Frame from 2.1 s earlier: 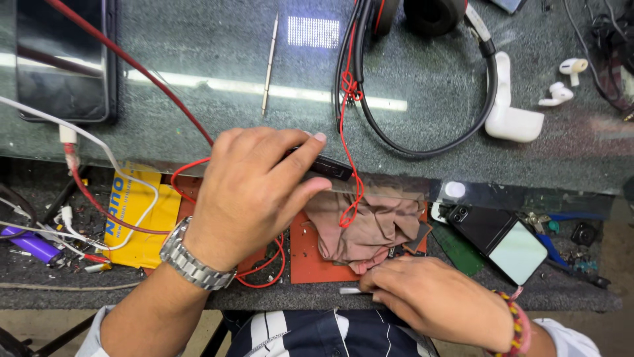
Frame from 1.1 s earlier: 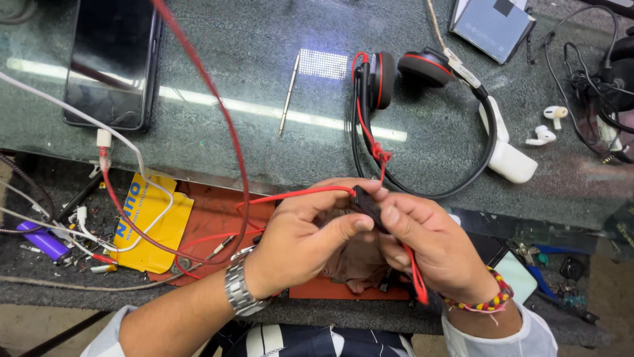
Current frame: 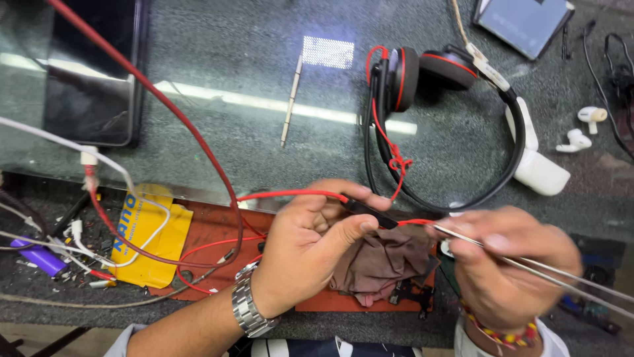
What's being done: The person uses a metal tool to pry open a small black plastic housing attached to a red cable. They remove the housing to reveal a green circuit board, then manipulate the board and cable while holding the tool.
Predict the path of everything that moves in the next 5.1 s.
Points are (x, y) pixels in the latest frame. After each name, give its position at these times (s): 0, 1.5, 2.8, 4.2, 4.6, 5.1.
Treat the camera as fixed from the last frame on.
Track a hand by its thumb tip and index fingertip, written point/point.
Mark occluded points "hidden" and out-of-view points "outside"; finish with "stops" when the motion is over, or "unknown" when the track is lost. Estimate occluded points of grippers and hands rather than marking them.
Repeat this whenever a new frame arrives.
black inline control housing on red cable: (369, 213) (367, 220) (363, 207) (356, 210) (353, 211) (350, 214)
metal tweezers: (535, 268) (450, 275) (436, 241) (487, 280) (472, 286) (452, 298)
left hand: (366, 221)/(369, 195) (365, 231)/(369, 211) (344, 208)/(354, 165) (350, 211)/(357, 189) (345, 212)/(353, 183) (345, 217)/(350, 192)
right hand: (459, 245)/(493, 240) (386, 240)/(411, 243) (486, 234)/(465, 196) (440, 256)/(455, 240) (416, 255)/(434, 246) (405, 257)/(427, 253)

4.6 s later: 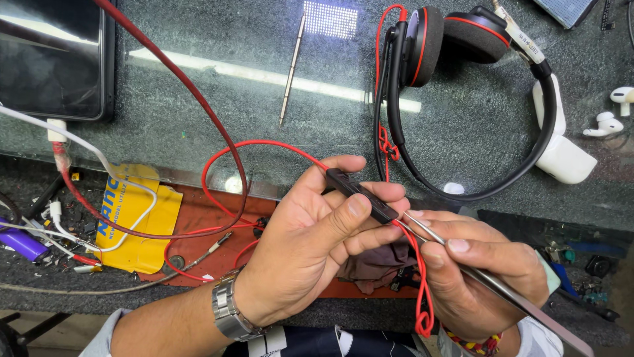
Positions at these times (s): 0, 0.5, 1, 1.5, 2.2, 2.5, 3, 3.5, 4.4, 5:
black inline control housing on red cable: (362, 195) (358, 199) (357, 206) (360, 206) (357, 207) (357, 208) (355, 208) (364, 211) (360, 206) (353, 202)
metal tweezers: (497, 286) (476, 299) (495, 296) (502, 299) (458, 320) (485, 306) (450, 317) (510, 309) (473, 317) (437, 317)
left hand: (353, 197)/(361, 163) (353, 203)/(359, 174) (356, 212)/(360, 182) (355, 209)/(363, 180) (356, 214)/(361, 183) (358, 217)/(359, 184) (355, 216)/(355, 185) (358, 219)/(371, 165) (356, 216)/(363, 172) (348, 209)/(355, 176)
right hand: (432, 247)/(454, 238) (420, 250)/(448, 247) (414, 251)/(441, 248) (432, 259)/(456, 250) (400, 264)/(433, 268) (407, 255)/(437, 252) (391, 259)/(422, 264) (436, 264)/(464, 258) (400, 257)/(424, 256) (387, 253)/(399, 254)

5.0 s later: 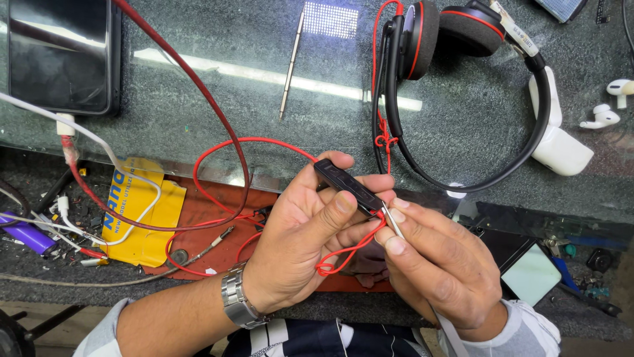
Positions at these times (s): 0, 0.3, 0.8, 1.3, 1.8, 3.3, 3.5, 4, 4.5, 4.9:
metal tweezers: (428, 293) (428, 288) (472, 288) (453, 278) (429, 281) (407, 280) (396, 293) (448, 271) (444, 268) (437, 274)
left hand: (343, 192)/(351, 162) (344, 195)/(350, 161) (355, 201)/(355, 160) (348, 195)/(354, 160) (348, 200)/(346, 166) (341, 205)/(352, 177) (344, 205)/(353, 178) (342, 203)/(360, 168) (341, 203)/(360, 170) (328, 195)/(360, 172)
right hand: (381, 236)/(391, 233) (378, 230)/(393, 228) (397, 231)/(423, 229) (385, 224)/(407, 223) (367, 221)/(386, 222) (354, 225)/(369, 226) (348, 228)/(357, 228) (379, 221)/(400, 216) (373, 221)/(395, 218) (369, 216)/(390, 216)

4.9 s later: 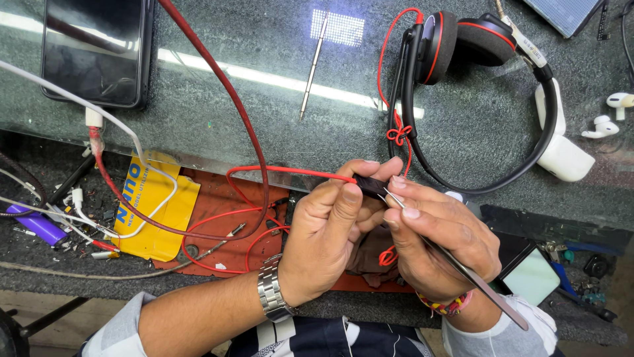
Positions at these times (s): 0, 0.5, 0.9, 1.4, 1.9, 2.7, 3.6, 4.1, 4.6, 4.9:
black inline control housing on red cable: (371, 186) (373, 191) (373, 188) (388, 195) (382, 186) (379, 185) (385, 190) (380, 194) (375, 209) (379, 190)
metal tweezers: (456, 262) (435, 271) (430, 272) (494, 282) (446, 236) (442, 243) (451, 251) (455, 258) (437, 246) (438, 241)
left hand: (348, 187)/(378, 167) (356, 197)/(384, 181) (353, 194)/(384, 170) (372, 201)/(381, 151) (376, 204)/(373, 137) (377, 202)/(374, 140) (374, 194)/(389, 154) (361, 189)/(386, 152) (361, 203)/(394, 195) (362, 193)/(382, 205)
right hand: (387, 208)/(410, 207) (378, 215)/(399, 215) (377, 210)/(398, 212) (446, 248)/(459, 218) (407, 209)/(419, 180) (402, 199)/(405, 188) (398, 222)/(405, 200) (400, 238)/(419, 210) (406, 243)/(374, 229) (403, 230)/(385, 202)

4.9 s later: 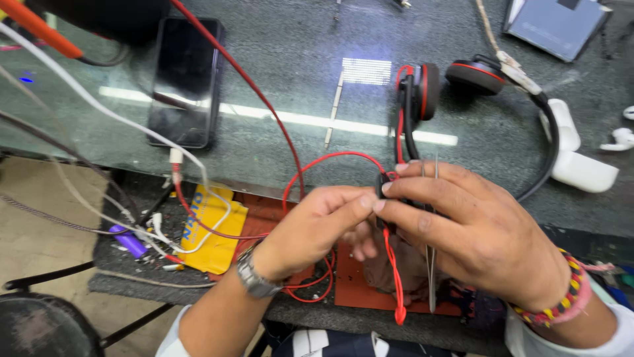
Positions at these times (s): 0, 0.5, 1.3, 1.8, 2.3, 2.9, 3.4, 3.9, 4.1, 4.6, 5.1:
black inline control housing on red cable: (384, 198) (369, 186) (349, 165) (338, 159) (335, 167) (360, 172) (366, 174) stops
metal tweezers: (431, 236) (424, 216) (448, 204) (406, 212) (406, 209) (446, 226) (452, 224) (464, 211) (465, 210) (433, 241) (463, 233)
left hand: (372, 202)/(393, 214) (377, 217)/(386, 191) (338, 179)/(328, 153) (324, 177)/(309, 149) (320, 190)/(294, 168) (347, 181)/(334, 155) (356, 191)/(337, 159) (363, 195)/(342, 164) (366, 197)/(344, 164) (370, 194)/(364, 162) (367, 191)/(360, 162)
right hand: (405, 230)/(382, 204) (387, 210)/(380, 174) (446, 196)/(402, 169) (369, 184)/(370, 170) (371, 176)/(376, 150) (398, 204)/(414, 198) (397, 204)/(409, 199) (402, 199)/(422, 187) (406, 200)/(421, 187) (384, 202)/(391, 196) (402, 198)/(414, 186)

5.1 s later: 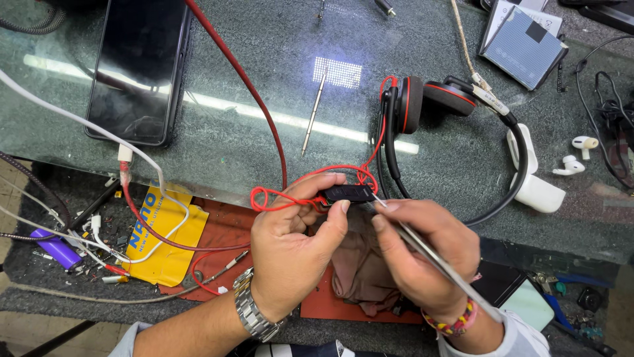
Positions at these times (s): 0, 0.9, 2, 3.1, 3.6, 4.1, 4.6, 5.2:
metal tweezers: (438, 260) (437, 254) (434, 255) (441, 243) (400, 267) (376, 270) (435, 266) (470, 270)
left hand: (345, 210)/(338, 179) (345, 205)/(338, 172) (346, 207)/(340, 174) (347, 207)/(341, 177) (347, 207)/(342, 178) (346, 208)/(343, 180) (345, 211)/(339, 174) (326, 209)/(318, 154)
right hand: (379, 219)/(393, 209) (375, 215)/(390, 216) (371, 214)/(387, 217) (374, 214)/(384, 211) (363, 217)/(367, 216) (360, 221)/(355, 217) (379, 219)/(388, 217) (408, 244)/(424, 235)

